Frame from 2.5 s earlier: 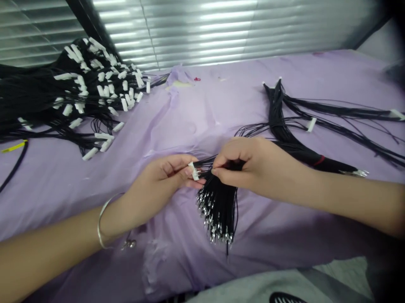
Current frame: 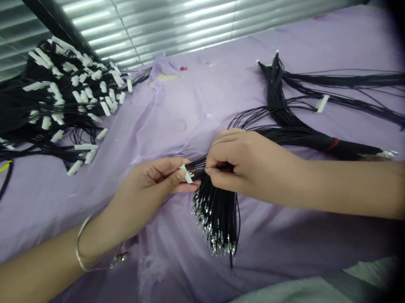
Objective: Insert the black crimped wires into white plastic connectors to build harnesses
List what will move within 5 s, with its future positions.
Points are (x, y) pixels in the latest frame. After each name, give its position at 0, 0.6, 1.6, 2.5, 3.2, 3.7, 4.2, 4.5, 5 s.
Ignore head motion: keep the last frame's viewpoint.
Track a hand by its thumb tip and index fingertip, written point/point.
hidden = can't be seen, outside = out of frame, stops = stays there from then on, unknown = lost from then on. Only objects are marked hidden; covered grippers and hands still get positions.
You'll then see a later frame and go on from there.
left hand: (193, 172)/(203, 167) (194, 170)/(199, 167) (192, 170)/(199, 168) (192, 176)/(200, 171) (194, 183)/(192, 176) (192, 182)/(193, 174) (193, 174)/(199, 174) stops
right hand: (209, 171)/(216, 177) (210, 174)/(218, 180) (201, 169)/(206, 175) (199, 173)/(204, 181) (204, 175)/(207, 184) (204, 175)/(208, 182) (207, 170)/(206, 174) (208, 165)/(206, 166) (214, 181)/(197, 189)

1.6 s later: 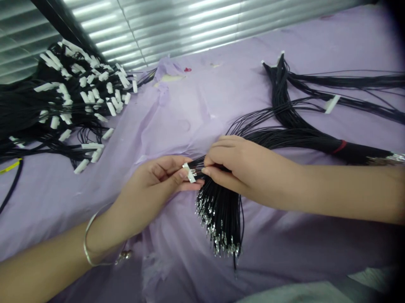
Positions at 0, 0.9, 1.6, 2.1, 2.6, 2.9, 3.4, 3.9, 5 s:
white plastic connector with black wires: (189, 173) (191, 180) (195, 181) (196, 180) (189, 174) (188, 173) (188, 176) (187, 177) (188, 182)
black crimped wire: (201, 171) (201, 177) (204, 178) (204, 177) (201, 172) (202, 169) (201, 175) (198, 175) (196, 178)
left hand: (196, 171)/(203, 169) (196, 176)/(205, 171) (198, 184)/(196, 177) (196, 182)/(198, 175) (197, 175)/(204, 174) (199, 174)/(203, 177) (198, 176)/(202, 177) (197, 179)/(198, 185) (196, 182)/(199, 163)
right hand: (205, 169)/(210, 176) (203, 174)/(208, 181) (208, 176)/(211, 185) (208, 176)/(212, 183) (212, 170)/(210, 175) (213, 166)/(211, 167) (219, 182)/(202, 189) (218, 169)/(198, 182) (217, 184)/(191, 182)

